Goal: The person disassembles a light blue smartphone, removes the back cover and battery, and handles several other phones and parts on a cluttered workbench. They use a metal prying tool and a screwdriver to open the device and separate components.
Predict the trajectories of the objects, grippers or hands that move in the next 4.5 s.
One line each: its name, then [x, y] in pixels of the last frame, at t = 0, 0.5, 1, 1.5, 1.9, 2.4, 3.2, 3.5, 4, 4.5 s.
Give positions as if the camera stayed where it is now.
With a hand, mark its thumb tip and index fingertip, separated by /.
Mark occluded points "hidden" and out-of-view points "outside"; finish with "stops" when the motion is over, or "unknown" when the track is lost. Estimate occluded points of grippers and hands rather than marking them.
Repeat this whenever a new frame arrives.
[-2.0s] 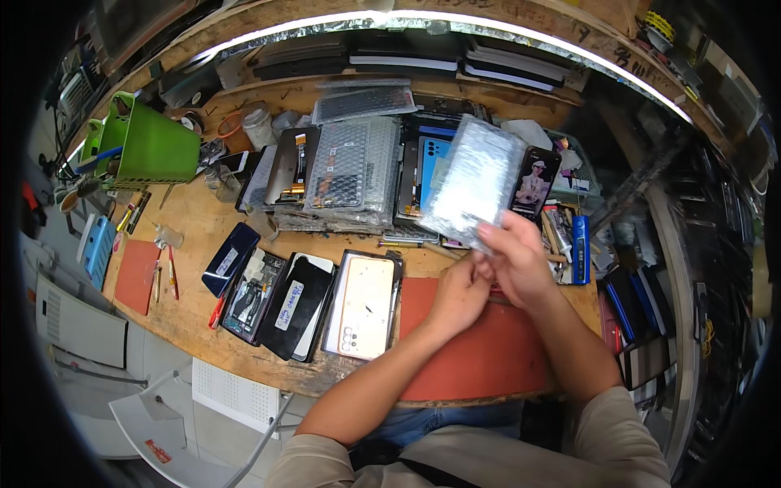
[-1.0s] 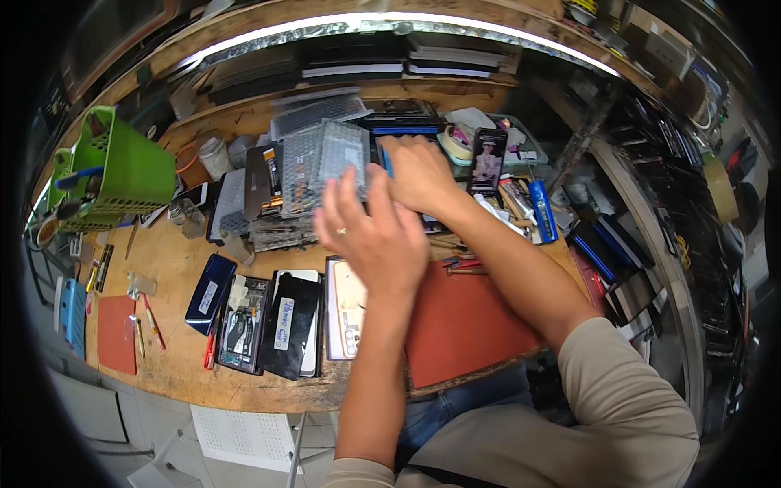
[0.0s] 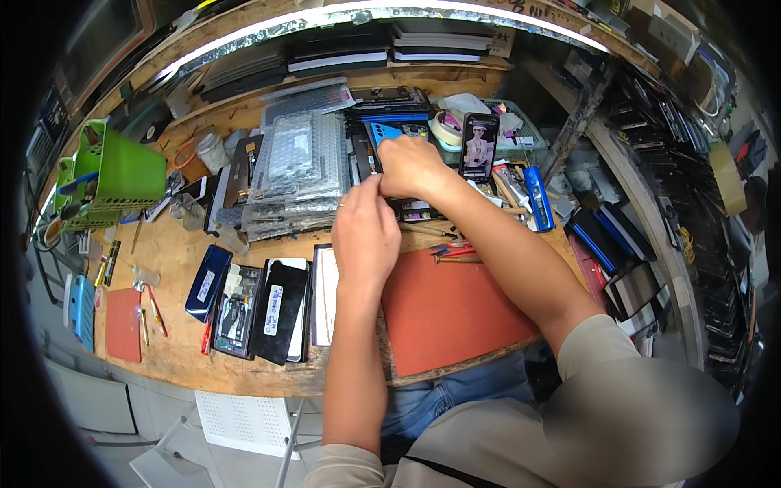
light blue smartphone: [388, 142] [428, 120] [457, 200] [416, 308] [416, 312] [403, 289] [426, 286] [427, 303] [412, 319] [432, 323]
left hand: [375, 196]/[376, 184] [361, 204]/[361, 202] [355, 203]/[351, 196] [340, 196]/[338, 192] [361, 125]/[353, 119] [361, 279]/[357, 271] [359, 332]/[324, 302] [355, 327]/[309, 297] [342, 330]/[340, 303] [439, 350]/[422, 302]
right hand: [380, 186]/[394, 167] [425, 132]/[421, 113] [465, 193]/[452, 194] [429, 332]/[414, 285] [429, 334]/[413, 287] [427, 312]/[420, 261] [438, 264]/[439, 271] [437, 283]/[440, 286] [438, 336]/[417, 303] [466, 225]/[467, 220]

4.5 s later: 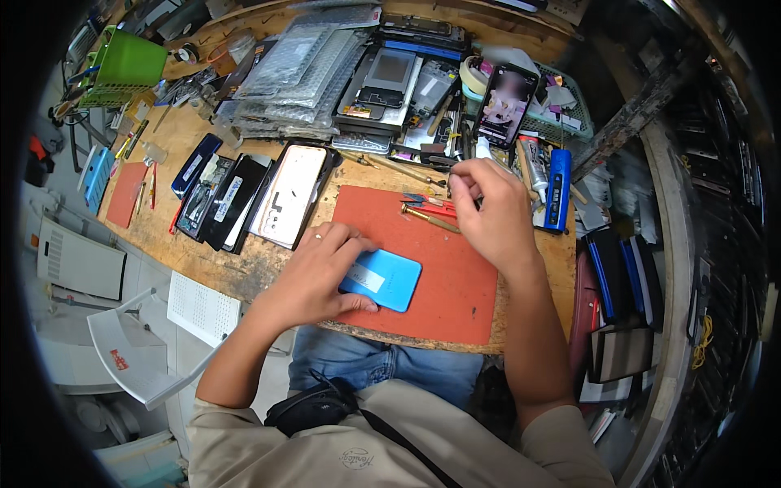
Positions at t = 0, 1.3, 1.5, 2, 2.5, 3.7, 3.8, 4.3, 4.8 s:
crumpled white tissue: [487, 151] [487, 151] [487, 151] [487, 151] [487, 151] [500, 159] [517, 157] [533, 163] [533, 163]
left hand: [372, 308]/[372, 249] [383, 317]/[394, 302] [380, 323]/[394, 305] [385, 316]/[391, 305] [384, 347]/[382, 340] [377, 315]/[380, 251] [377, 314]/[379, 255] [380, 305]/[389, 250] [374, 307]/[393, 256]
right hand: [453, 183]/[456, 178] [423, 210]/[433, 206] [420, 212]/[430, 206] [424, 211]/[433, 207] [430, 211]/[438, 206] [511, 200]/[514, 181] [522, 184]/[525, 168] [576, 126]/[577, 114] [555, 189]/[560, 171]

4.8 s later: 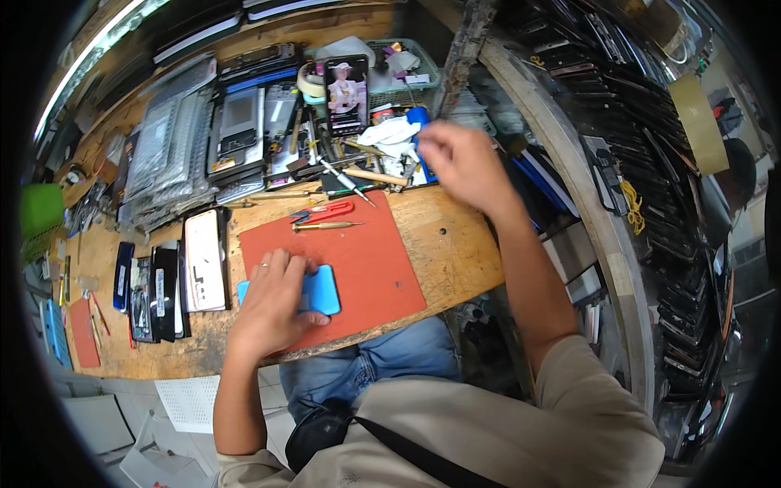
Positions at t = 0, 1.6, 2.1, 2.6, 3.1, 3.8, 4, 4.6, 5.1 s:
light blue smartphone: [293, 293] [309, 279] [321, 265] [322, 272] [304, 281] stops
thin metal prying tool: hidden hidden hidden hidden [328, 300] [225, 382] [225, 381] [223, 378] [252, 382]
left hand: [318, 324]/[308, 273] [348, 299]/[330, 252] [351, 294]/[351, 239] [360, 297]/[353, 248] [299, 311]/[298, 302] [236, 380]/[243, 403] [232, 379]/[245, 401] [228, 376]/[241, 378] [252, 368]/[267, 371]
right hand: [420, 144]/[419, 126] [403, 158]/[411, 155] [388, 228]/[392, 225] [400, 226]/[397, 225] [360, 299]/[364, 295] [343, 191]/[353, 179] [364, 156]/[371, 155] [313, 164]/[305, 151] [299, 153]/[288, 139]

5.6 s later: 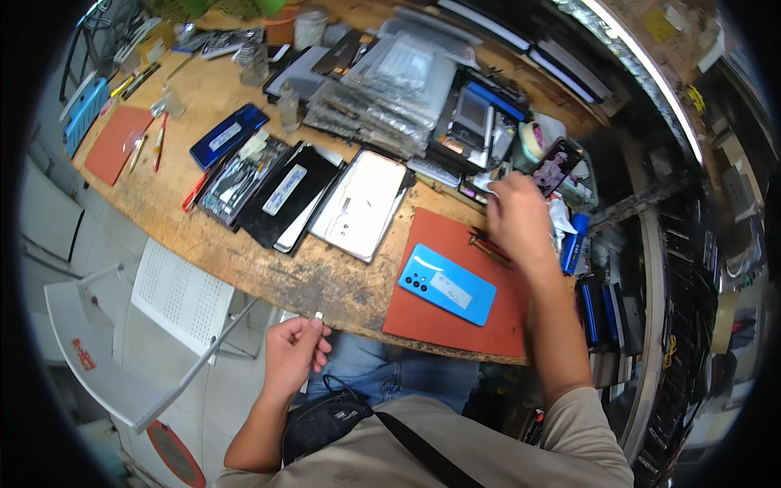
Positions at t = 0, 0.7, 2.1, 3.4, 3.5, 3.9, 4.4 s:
thin metal prying tool: [312, 339] hidden hidden [321, 333] [326, 353] [339, 333] [328, 340]
small razor blade: hidden hidden [416, 280] [329, 324] [330, 324] [346, 325] [338, 327]
right hand: [492, 198]/[491, 188] [439, 180]/[440, 186] [425, 297]/[422, 277] [349, 340]/[330, 326] [349, 338]/[331, 324] [368, 343]/[355, 327] [353, 342]/[339, 328]

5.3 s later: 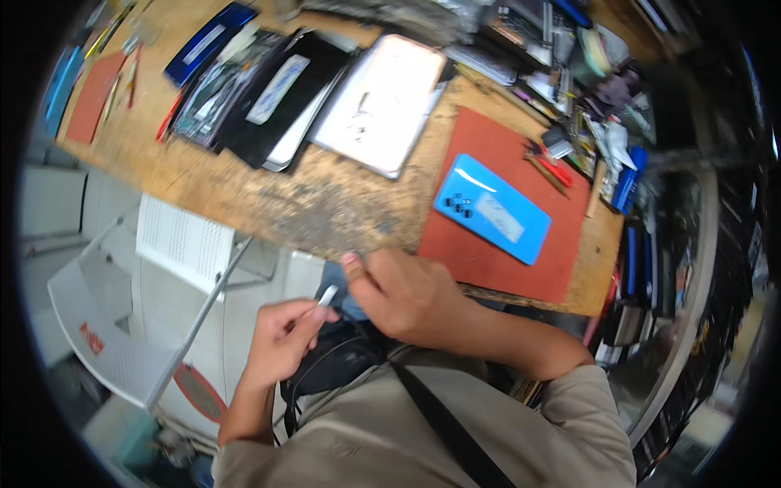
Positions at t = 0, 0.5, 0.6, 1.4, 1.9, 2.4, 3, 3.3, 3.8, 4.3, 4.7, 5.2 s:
light blue smartphone: [492, 209] [492, 209] [492, 209] [504, 185] [503, 188] [503, 190] [506, 190] [508, 189] [509, 189] [507, 188] [503, 184] [502, 184]
thin metal prying tool: [323, 301] [493, 252] [533, 262] [597, 189] [590, 206] [594, 191] [594, 191] [589, 168] [598, 192] [591, 202] [587, 195] [573, 226]
small razor blade: [500, 221] [560, 203] stops
left hand: [327, 309]/[335, 317] [453, 244]/[461, 234] [497, 263]/[501, 256] [489, 211]/[536, 166] [491, 217]/[533, 176] [491, 218]/[538, 186] [494, 207]/[543, 197] [497, 202]/[546, 197] [494, 203]/[553, 195] [490, 206]/[553, 190] stops
right hand: [361, 273]/[350, 258] [577, 230]/[588, 208] [543, 281]/[552, 257] [565, 181]/[566, 178] [553, 196]/[560, 196] [563, 191]/[567, 191] [567, 195]/[569, 196] [558, 188]/[561, 188] [575, 181]/[578, 184] [568, 189]/[569, 195] [558, 191]/[566, 195] [546, 212]/[549, 218]

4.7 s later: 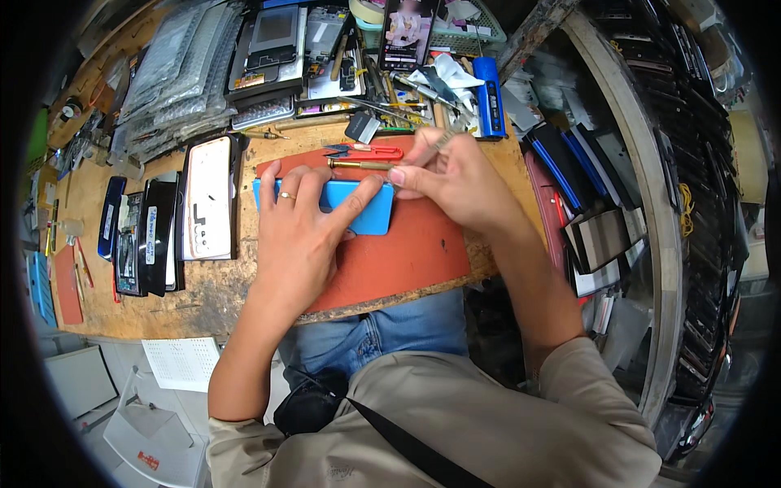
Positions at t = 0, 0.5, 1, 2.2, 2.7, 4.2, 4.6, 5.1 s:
light blue smartphone: [326, 205] [322, 206] [321, 219] [321, 233] [315, 235] [316, 223] stops
thin metal prying tool: [427, 155] [440, 192] [457, 207] [457, 247] [465, 256] [444, 284] [416, 307] [434, 291]
left hand: [336, 225]/[375, 177] [336, 227]/[373, 180] [348, 243]/[374, 205] [353, 268]/[379, 246] [349, 267]/[364, 256] [354, 259]/[360, 250] [352, 263]/[355, 251] [351, 265]/[357, 247]
right hand: [389, 173]/[403, 170] [398, 198]/[407, 201] [411, 220]/[415, 215] [417, 247]/[426, 247] [414, 258]/[431, 256] [400, 268]/[417, 266] [393, 291]/[403, 281] [390, 273]/[402, 268]

